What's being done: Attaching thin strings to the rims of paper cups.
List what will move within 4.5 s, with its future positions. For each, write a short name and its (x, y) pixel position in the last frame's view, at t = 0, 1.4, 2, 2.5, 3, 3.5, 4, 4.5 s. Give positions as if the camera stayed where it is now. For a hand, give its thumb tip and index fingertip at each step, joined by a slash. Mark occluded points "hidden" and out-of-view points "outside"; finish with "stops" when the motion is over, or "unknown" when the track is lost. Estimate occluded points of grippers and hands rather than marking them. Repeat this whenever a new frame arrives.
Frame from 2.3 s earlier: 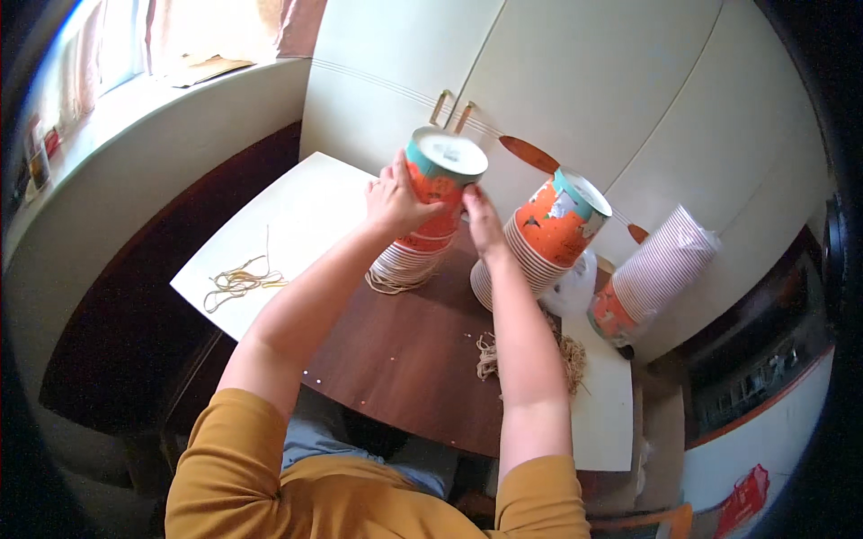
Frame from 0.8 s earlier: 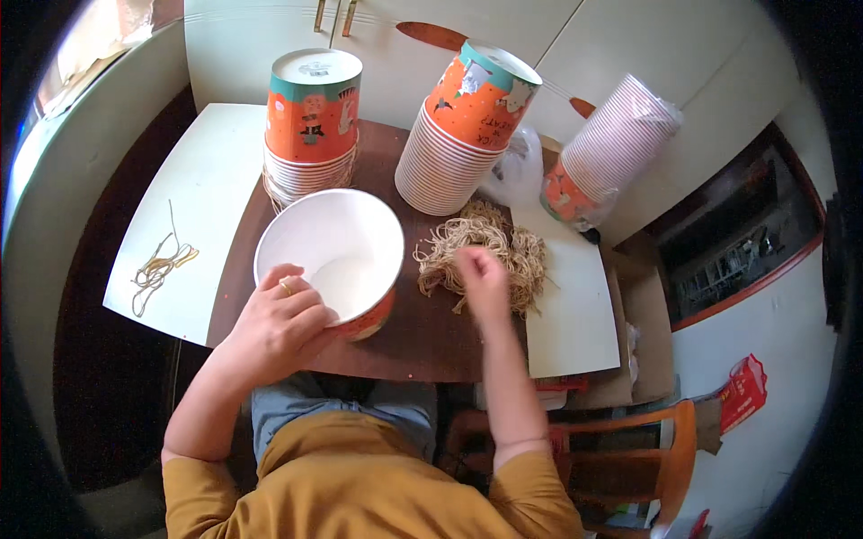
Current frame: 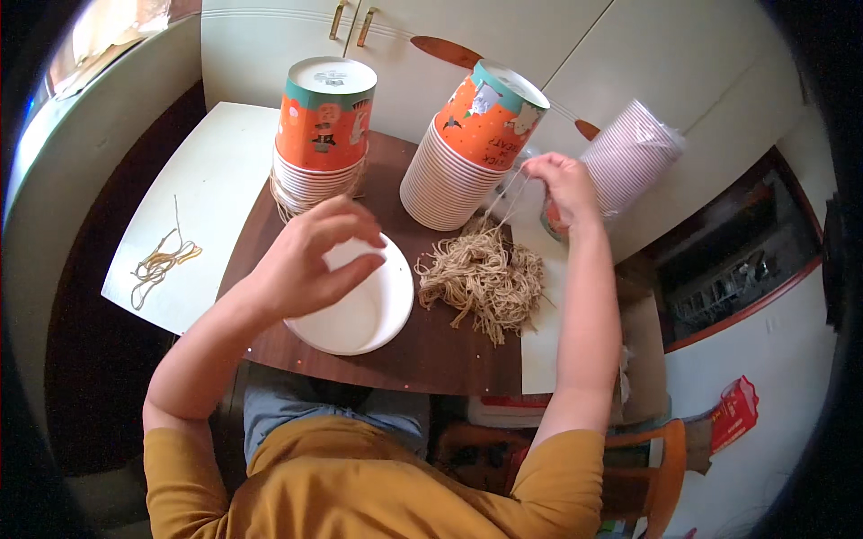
orange and teal paper cup: (351, 294) (351, 294) (351, 294) (353, 287) (359, 317) (366, 321) stops
thin beige string: (506, 193) (370, 294) (338, 323) (374, 251) (400, 278) (424, 301) stops
left hand: (377, 265)/(377, 250) (380, 308)/(367, 335) (327, 331)/(326, 336) (287, 293)/(282, 267) (289, 301)/(292, 272) (280, 287)/(290, 278) (291, 288)/(298, 276) (293, 290)/(302, 279)
right hand: (531, 165)/(525, 167) (351, 327)/(336, 272) (347, 330)/(342, 316) (380, 247)/(381, 244) (401, 284)/(403, 280) (319, 287)/(320, 292) (318, 284)/(320, 290) (311, 283)/(316, 291)

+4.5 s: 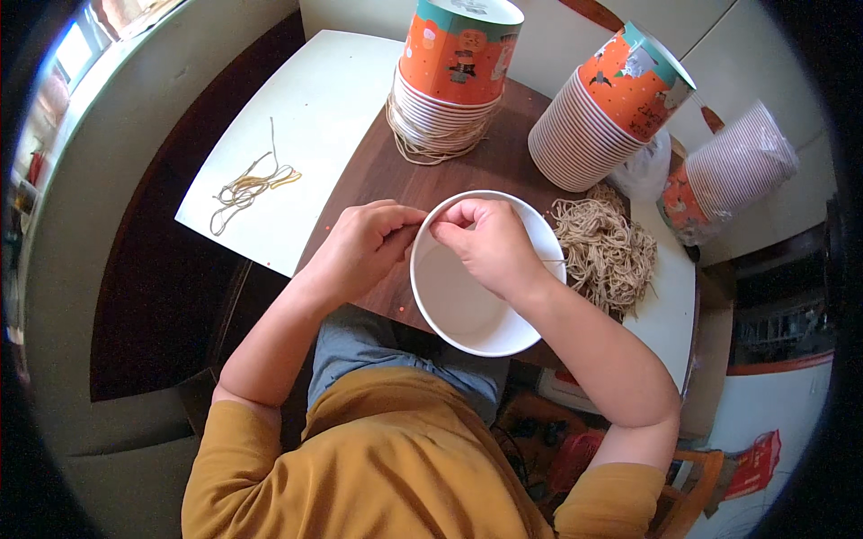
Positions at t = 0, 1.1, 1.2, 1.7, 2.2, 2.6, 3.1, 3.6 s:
orange and teal paper cup: (485, 275) (458, 217) (456, 210) (463, 223) (461, 220) (448, 208) (387, 187) (388, 188)
thin beige string: (552, 261) (461, 267) (474, 273) (398, 312) (415, 275) (413, 272) (390, 278) (390, 267)
left hand: (413, 230)/(425, 219) (394, 252)/(406, 258) (393, 246)/(407, 247) (417, 289)/(420, 277) (409, 290)/(410, 283) (401, 285)/(399, 281) (383, 262)/(380, 260) (379, 272)/(378, 262)
right hand: (433, 225)/(437, 235) (486, 289)/(496, 271) (477, 282)/(492, 276) (400, 343)/(408, 327) (429, 296)/(428, 285) (427, 289)/(433, 277) (400, 271)/(392, 259) (407, 263)/(396, 256)

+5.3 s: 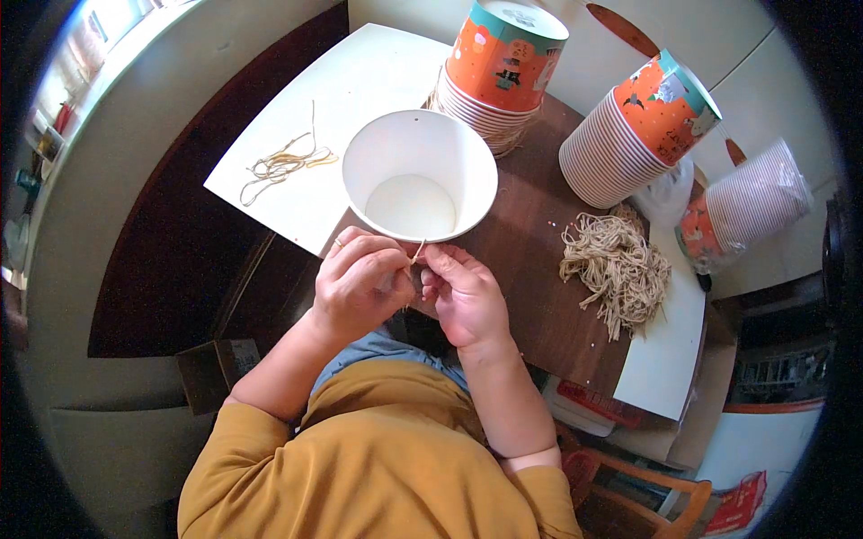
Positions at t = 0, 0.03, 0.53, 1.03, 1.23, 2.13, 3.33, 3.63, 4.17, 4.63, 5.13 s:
orange and teal paper cup: (419, 179) (416, 180) (444, 181) (438, 196) (444, 196) (466, 255) (466, 255) (466, 255) (470, 248) (470, 247) (474, 257)
thin beige string: (417, 257) (416, 260) (420, 252) (419, 280) (431, 297) (518, 207) (463, 228) (460, 229) (440, 208) (436, 196) (426, 204)
left hand: (397, 266)/(403, 261) (397, 268)/(403, 262) (391, 263)/(400, 235) (416, 292)/(412, 298) (422, 338)/(398, 344) (497, 212)/(492, 225) (432, 222)/(457, 171) (453, 217)/(472, 146) (402, 191)/(411, 180) (409, 196)/(420, 187) (405, 210)/(418, 202)
right hand: (432, 246)/(420, 248) (432, 247)/(419, 248) (444, 254)/(446, 254) (424, 281)/(422, 265) (439, 270)/(441, 260) (520, 215)/(504, 226) (485, 234)/(485, 232) (440, 242)/(430, 186) (440, 202)/(439, 210) (437, 192)/(438, 207) (432, 199)/(431, 212)

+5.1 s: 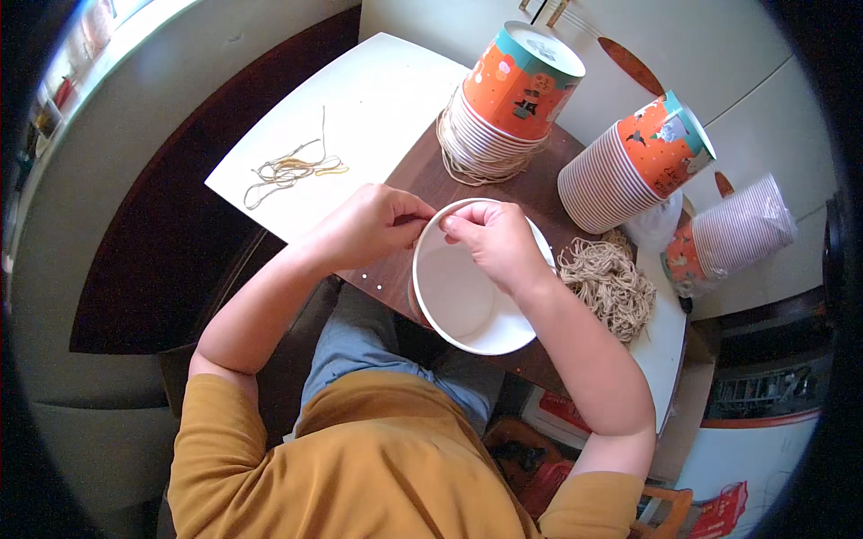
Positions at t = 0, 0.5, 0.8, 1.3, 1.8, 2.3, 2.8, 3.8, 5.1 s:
orange and teal paper cup: (483, 278) (499, 250) (484, 233) (477, 228) (483, 232) (481, 231) (480, 230) (472, 234) (419, 207)
thin beige string: (440, 224) (460, 259) (467, 278) (460, 287) (445, 274) (443, 273) (448, 288) (456, 264) (413, 274)
left hand: (421, 228)/(432, 221) (423, 249)/(419, 248) (415, 267)/(425, 269) (443, 290)/(447, 276) (434, 287)/(438, 284) (434, 289)/(435, 285) (429, 291)/(429, 282) (425, 296)/(427, 289) (404, 288)/(401, 280)
right hand: (445, 220)/(443, 231) (445, 317)/(468, 259) (474, 299)/(488, 283) (449, 261)/(459, 246) (462, 279)/(459, 269) (468, 284)/(462, 267) (464, 304)/(472, 299) (448, 305)/(449, 286) (429, 286)/(431, 279)

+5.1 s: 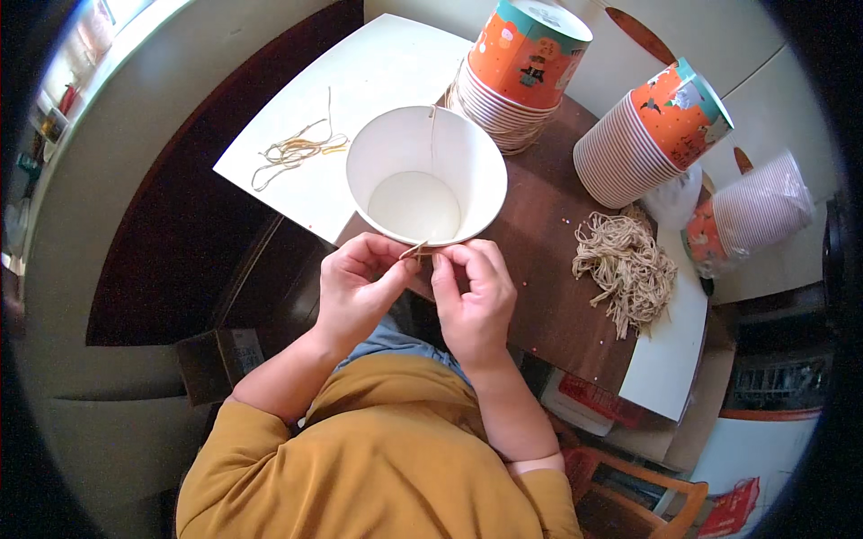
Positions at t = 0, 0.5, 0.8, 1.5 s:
orange and teal paper cup: (426, 178) (410, 174) stops
thin beige string: (421, 247) (409, 208) (405, 208) (402, 216)
right hand: (437, 258)/(439, 251) (417, 253)/(405, 244) (431, 254)/(411, 246) (425, 249)/(412, 245)

